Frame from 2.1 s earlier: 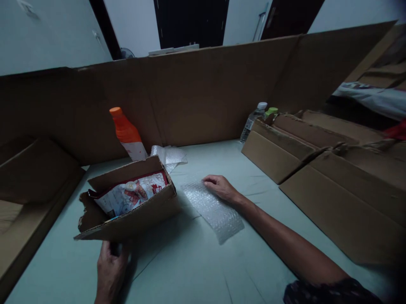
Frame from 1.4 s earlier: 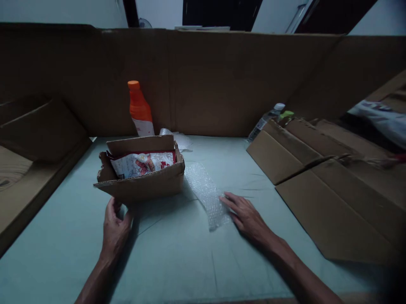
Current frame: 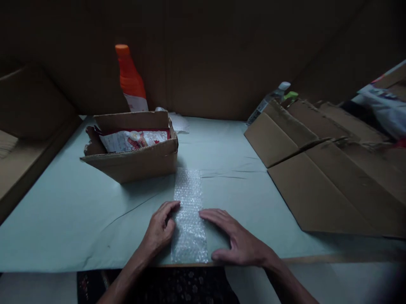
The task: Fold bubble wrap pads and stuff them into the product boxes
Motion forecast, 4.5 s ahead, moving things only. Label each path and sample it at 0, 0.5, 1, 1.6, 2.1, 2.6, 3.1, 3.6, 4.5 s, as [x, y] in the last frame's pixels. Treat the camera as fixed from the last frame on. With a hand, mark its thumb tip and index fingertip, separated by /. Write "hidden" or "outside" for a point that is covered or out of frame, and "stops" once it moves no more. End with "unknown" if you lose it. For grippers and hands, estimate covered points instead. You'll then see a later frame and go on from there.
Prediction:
bubble wrap sheet: [189, 215] [189, 203] [187, 197] [185, 201] [186, 207] [183, 210] [180, 217] [189, 133] [132, 151]
left hand: [171, 220]/[181, 204] [171, 229]/[178, 204] [175, 209]/[173, 191] [175, 212]/[178, 201] [173, 212]/[179, 205] [170, 213]/[164, 198] [171, 215]/[167, 195] [116, 166]/[121, 151] [117, 170]/[122, 161]
right hand: [210, 253]/[198, 217] [198, 218]/[194, 216] [196, 226]/[190, 218] [197, 222]/[192, 217] [199, 217]/[192, 212] [195, 213]/[190, 211] [190, 225]/[185, 218] [202, 145]/[196, 142] [140, 144]/[141, 147]

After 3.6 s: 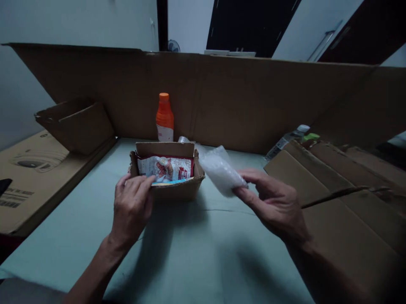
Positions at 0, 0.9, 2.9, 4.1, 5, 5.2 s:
bubble wrap sheet: [222, 171] [158, 175] [181, 192] hidden hidden hidden
cardboard box with white snack bag: [167, 175] [163, 172] [175, 192] [295, 178] [268, 171] [268, 171]
left hand: [149, 189]/[157, 177] [148, 193]/[155, 186] [155, 207]/[148, 196] [277, 214]/[270, 186] [195, 253]/[206, 239] [128, 177]/[132, 171]
right hand: [234, 184]/[228, 180] [166, 170]/[166, 172] [206, 223]/[222, 179] unknown

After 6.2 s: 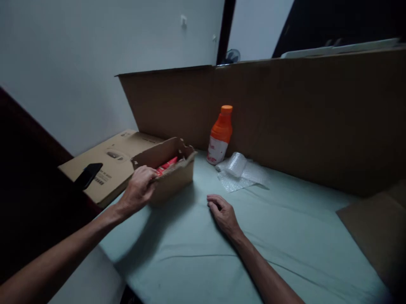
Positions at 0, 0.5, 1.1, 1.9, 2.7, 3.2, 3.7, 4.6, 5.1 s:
cardboard box with red snack packets: [166, 171] [175, 186] [175, 186] [175, 186] [183, 209] [206, 229] [211, 250] [232, 204] [233, 202]
left hand: [153, 181]/[156, 181] [105, 190]/[105, 179] [98, 171]/[84, 168] [133, 222]/[132, 199] [162, 238]/[156, 206] [175, 257]/[173, 221] [168, 264]/[170, 247] [196, 217]/[193, 211] [196, 218]/[192, 213]
right hand: [210, 202]/[206, 202] [208, 204]/[205, 202] [208, 202]/[207, 201] [204, 206]/[206, 190] unknown

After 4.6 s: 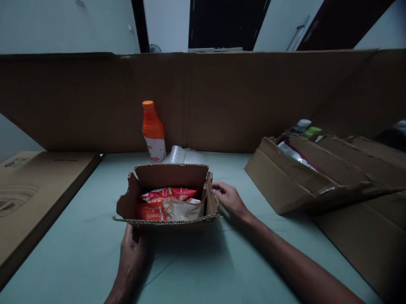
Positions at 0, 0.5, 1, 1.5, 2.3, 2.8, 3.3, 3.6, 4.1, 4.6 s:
bubble wrap sheet: [182, 156] [177, 157] [231, 183] [238, 217] hidden hidden [206, 281] [213, 275] [225, 282] [224, 244]
left hand: [146, 229]/[143, 222] [147, 230]/[144, 225] [147, 233]/[144, 222] [144, 233]/[141, 225] [149, 226]/[144, 204] [142, 228]/[140, 209] outside/[188, 249] outside/[194, 266] outside [222, 261]/[209, 243]
right hand: [211, 191]/[204, 189] [180, 156]/[181, 153] [240, 177]/[243, 180] [253, 219]/[251, 210] unknown

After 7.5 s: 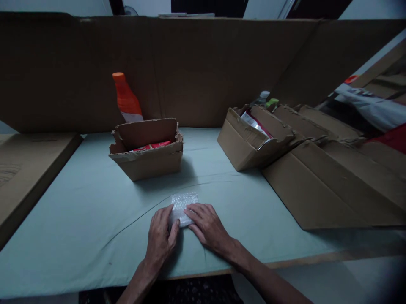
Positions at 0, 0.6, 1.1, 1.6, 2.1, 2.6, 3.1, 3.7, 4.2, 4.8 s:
bubble wrap sheet: [183, 210] [179, 217] [176, 222] [179, 222] [179, 226] [182, 228] [182, 228] [182, 228] [181, 227] [179, 232]
left hand: [175, 219]/[174, 206] [170, 221]/[158, 204] [170, 222]/[160, 204] [171, 222]/[163, 204] [174, 224]/[171, 209] [177, 226]/[176, 211] [177, 226]/[177, 212] [176, 223]/[172, 207] [175, 222]/[169, 205] [174, 225]/[169, 211]
right hand: [191, 224]/[183, 213] [186, 224]/[181, 218] [183, 226]/[180, 214] [183, 224]/[180, 216] [179, 234]/[177, 214] [177, 230]/[174, 214] [177, 230]/[173, 216] [178, 227]/[174, 217] [179, 225]/[175, 219] [180, 233]/[174, 221]

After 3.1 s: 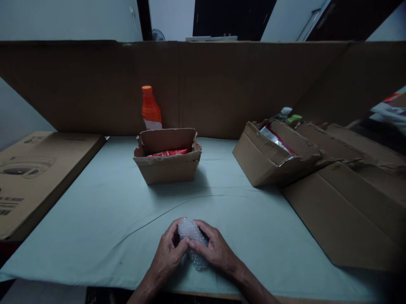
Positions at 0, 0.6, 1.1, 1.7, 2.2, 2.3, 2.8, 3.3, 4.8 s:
cardboard box with red snack packets: [168, 156] [168, 156] [168, 156] [168, 156] [168, 156] [169, 155] [168, 169] [164, 190] [161, 181]
bubble wrap sheet: [193, 241] [193, 240] [192, 239] [190, 244] [196, 225] [196, 225] [201, 222] [238, 182] [164, 187]
left hand: [188, 237]/[188, 222] [187, 234]/[183, 216] [186, 232]/[180, 214] [185, 235]/[180, 220] [167, 184]/[167, 165] [165, 171]/[166, 153] [157, 183]/[162, 182] [143, 216]/[152, 212] [142, 202]/[136, 189]
right hand: [189, 241]/[185, 226] [190, 238]/[186, 227] [191, 237]/[186, 229] [191, 245]/[185, 232] [197, 223]/[192, 217] [197, 223]/[192, 218] [201, 218]/[199, 219] [235, 180]/[233, 173] [184, 199]/[186, 183]

